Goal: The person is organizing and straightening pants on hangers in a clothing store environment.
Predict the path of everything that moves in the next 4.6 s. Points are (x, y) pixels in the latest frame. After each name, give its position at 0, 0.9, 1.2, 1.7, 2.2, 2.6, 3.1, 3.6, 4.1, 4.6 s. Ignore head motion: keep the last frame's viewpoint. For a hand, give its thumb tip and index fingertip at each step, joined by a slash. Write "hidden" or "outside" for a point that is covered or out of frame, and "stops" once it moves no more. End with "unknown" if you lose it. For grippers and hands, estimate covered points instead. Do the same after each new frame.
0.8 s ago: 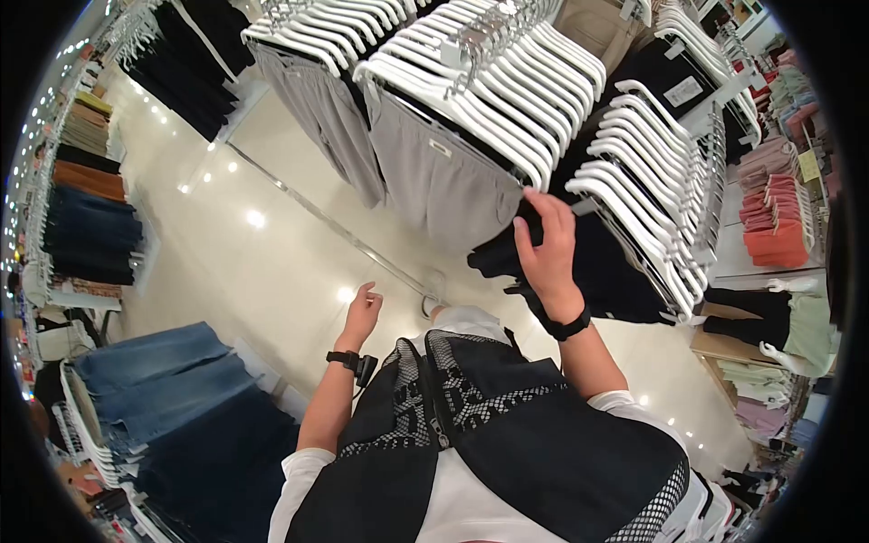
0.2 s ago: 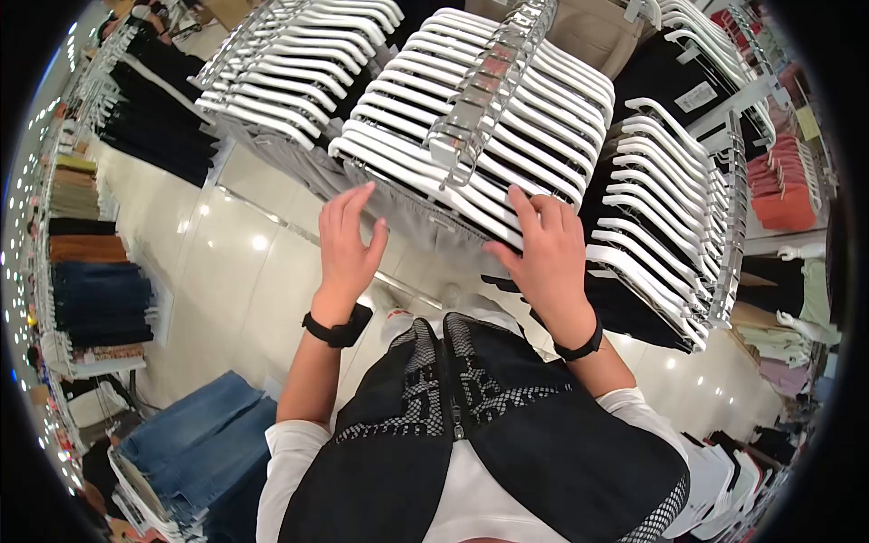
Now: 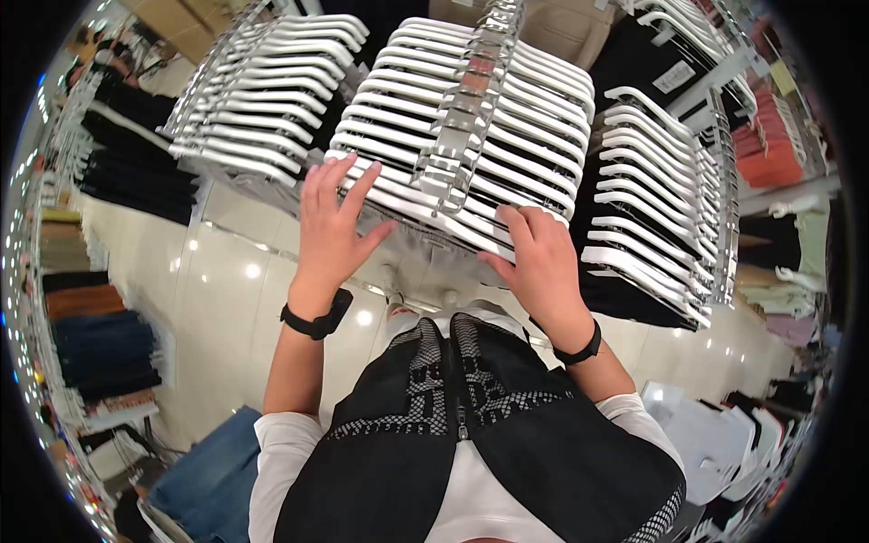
grey pants on a white hanger: (424, 228) (432, 246) (435, 244) (440, 237) (440, 237) (439, 235) (438, 233) (440, 232) (435, 239) (435, 254)
left hand: (386, 219)/(377, 168) (395, 214)/(386, 175) (402, 208)/(411, 161) (417, 192)/(428, 153) (413, 187)/(422, 161) (414, 186)/(423, 160) (414, 186)/(423, 160) (412, 188)/(422, 161) (370, 188)/(382, 161) (348, 195)/(363, 184)
right hand: (488, 259)/(507, 211) (447, 237)/(475, 212) (446, 232)/(474, 205) (445, 235)/(480, 208) (449, 238)/(478, 196) (450, 232)/(479, 187) (461, 209)/(474, 176) (461, 204)/(474, 182) (476, 257)/(494, 230) (512, 253)/(508, 233)

